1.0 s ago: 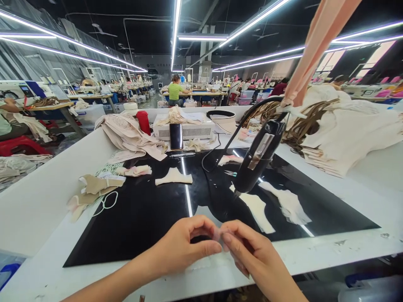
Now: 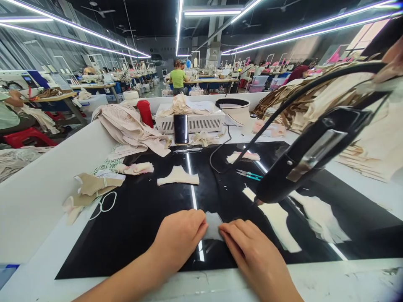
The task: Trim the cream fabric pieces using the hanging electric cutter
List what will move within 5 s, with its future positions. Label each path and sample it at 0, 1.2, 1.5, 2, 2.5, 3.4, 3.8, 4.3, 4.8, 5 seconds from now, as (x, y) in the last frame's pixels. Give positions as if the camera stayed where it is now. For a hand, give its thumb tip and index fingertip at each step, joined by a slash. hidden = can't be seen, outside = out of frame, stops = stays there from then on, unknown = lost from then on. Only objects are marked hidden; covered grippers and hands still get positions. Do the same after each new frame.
black corded electric cutter: (309, 154) (309, 154) (309, 154) (309, 154) (309, 154) (309, 154) (304, 155) (281, 167) (268, 168) (268, 167)
translucent grey-white fabric piece: (212, 226) (213, 226) (214, 227) (216, 226) (217, 228) (221, 231) (222, 235) stops
left hand: (202, 223)/(200, 228) (205, 220)/(205, 225) (217, 233)/(218, 229) (217, 234)/(217, 229) (217, 233)/(217, 229) (224, 245)/(218, 231) (228, 255)/(220, 237) stops
right hand: (227, 230)/(219, 232) (226, 228)/(220, 234) (225, 229)/(220, 235) (226, 228)/(220, 234) (231, 232)/(221, 228) (276, 232)/(275, 216) (293, 184)/(291, 151) (250, 180)/(259, 169) (239, 181)/(253, 164) (240, 180)/(256, 163)

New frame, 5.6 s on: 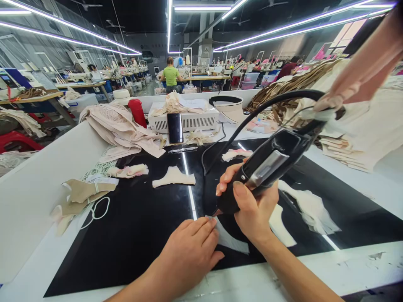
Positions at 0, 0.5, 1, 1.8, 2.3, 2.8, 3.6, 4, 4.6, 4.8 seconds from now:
black corded electric cutter: (263, 168) (258, 167) (255, 168) (330, 200) (313, 194) (308, 199) (316, 198) (332, 209) (314, 198) (274, 193)
translucent grey-white fabric piece: (222, 235) (222, 234) (222, 235) (225, 235) (230, 239) (217, 227) (214, 226) (213, 226) (212, 233) (206, 233)
left hand: (228, 254)/(218, 233) (228, 254)/(219, 233) (226, 252)/(219, 233) (220, 249)/(223, 238) (229, 245)/(233, 238) (231, 252)/(234, 243) (245, 257)/(245, 250) (244, 257)/(246, 249) (190, 248)/(196, 231) (187, 251)/(190, 239)
right hand: (233, 179)/(245, 167) (229, 176)/(241, 163) (228, 176)/(240, 165) (289, 211)/(305, 190) (274, 204)/(298, 197) (272, 208)/(298, 204) (279, 206)/(298, 201) (294, 221)/(311, 201) (279, 217)/(281, 185) (240, 214)/(248, 185)

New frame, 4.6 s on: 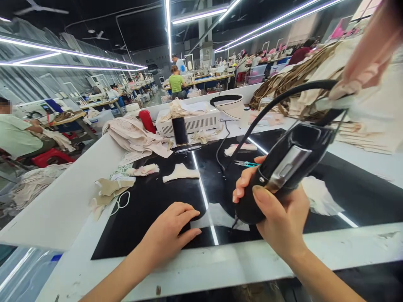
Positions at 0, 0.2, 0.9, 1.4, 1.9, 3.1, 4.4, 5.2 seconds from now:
black corded electric cutter: (284, 171) (250, 171) (214, 170) (213, 173) (210, 174) (249, 164) (233, 172) (227, 178)
translucent grey-white fabric piece: (216, 217) (211, 217) (202, 222) (202, 224) (201, 224) (219, 224) (216, 226) (211, 227)
left hand: (198, 230)/(201, 215) (195, 233)/(197, 223) (184, 216)/(194, 215) (182, 218)/(195, 215) (182, 218)/(195, 217) (209, 237)/(215, 221) (211, 252)/(216, 216) (210, 251)/(219, 210)
right hand: (251, 185)/(257, 164) (222, 185)/(231, 166) (192, 184)/(203, 168) (190, 189)/(200, 172) (190, 186)/(200, 171) (224, 174)/(236, 161) (210, 185)/(221, 166) (205, 193)/(214, 174)

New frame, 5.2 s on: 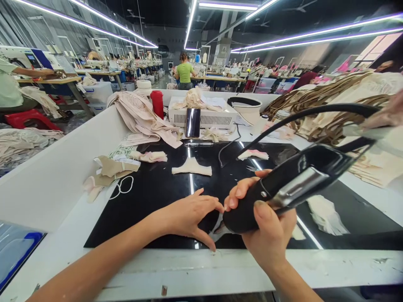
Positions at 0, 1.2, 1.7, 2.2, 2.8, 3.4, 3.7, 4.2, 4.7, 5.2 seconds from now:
black corded electric cutter: (288, 185) (303, 170) (292, 169) (299, 175) (312, 188) (313, 190) (315, 186) (301, 184) (331, 183) (319, 184)
translucent grey-white fabric piece: (222, 228) (217, 215) (216, 216) (217, 217) (217, 217) (217, 218) (217, 217) (218, 215) (229, 213) (225, 224)
left hand: (218, 252)/(232, 212) (226, 243)/(227, 209) (224, 248)/(227, 210) (224, 248)/(229, 211) (223, 249)/(231, 206) (225, 249)/(227, 209) (225, 249)/(228, 209) (225, 249)/(230, 209) (217, 220)/(222, 225) (221, 236)/(232, 227)
right hand: (255, 197)/(260, 176) (266, 174)/(279, 162) (258, 173)/(270, 162) (260, 181)/(271, 169) (272, 195)/(279, 178) (268, 197)/(277, 181) (270, 191)/(280, 176) (262, 188)/(273, 174) (289, 180)/(302, 171) (277, 186)/(290, 173)

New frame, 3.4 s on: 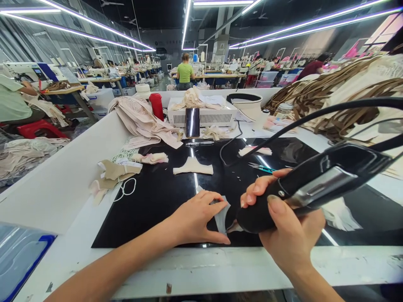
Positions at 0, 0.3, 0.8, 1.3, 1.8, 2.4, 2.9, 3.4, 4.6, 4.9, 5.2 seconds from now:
black corded electric cutter: (312, 185) (313, 181) (300, 179) (334, 177) (321, 178) (320, 184) (330, 184) (322, 188) (360, 187) (339, 179) (330, 177)
translucent grey-white fabric piece: (220, 217) (221, 216) (221, 214) (231, 211) (229, 222) (230, 222) (233, 220) (231, 219) stops
left hand: (229, 248)/(230, 208) (230, 248)/(231, 208) (230, 248)/(233, 207) (220, 219)/(225, 224) (225, 235)/(235, 226) (226, 235)/(239, 225) (223, 247)/(240, 229) (221, 246)/(238, 228) (223, 242)/(232, 229) (229, 241)/(240, 218) (227, 240)/(238, 217)
right hand: (266, 193)/(275, 177) (267, 188)/(278, 172) (260, 185)/(272, 170) (289, 175)/(303, 165) (275, 182)/(289, 168) (275, 187)/(287, 173) (282, 188)/(293, 172) (277, 191)/(287, 176) (294, 186)/(307, 173) (290, 178)/(303, 167) (282, 178)/(296, 167)

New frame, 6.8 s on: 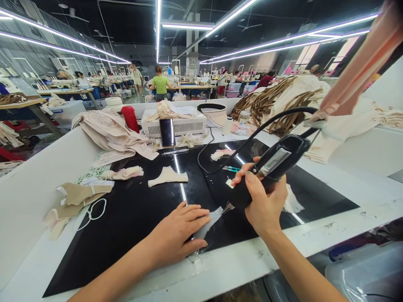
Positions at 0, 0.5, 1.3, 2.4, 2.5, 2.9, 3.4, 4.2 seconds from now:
translucent grey-white fabric piece: (209, 221) (203, 223) (199, 217) (191, 234) (193, 238) (201, 259) (195, 261) (169, 175)
left hand: (204, 245)/(214, 222) (197, 221)/(203, 209) (190, 209)/(190, 213) (196, 218)/(199, 215) (197, 221)/(201, 215) (203, 237)/(207, 225) (203, 238)/(206, 227) (166, 177)/(164, 168)
right hand: (244, 171)/(253, 165) (243, 172)/(255, 168) (287, 216)/(306, 198) (222, 273)/(204, 261) (218, 274)/(203, 255) (212, 272)/(206, 253) (203, 266)/(207, 263) (175, 174)/(173, 177)

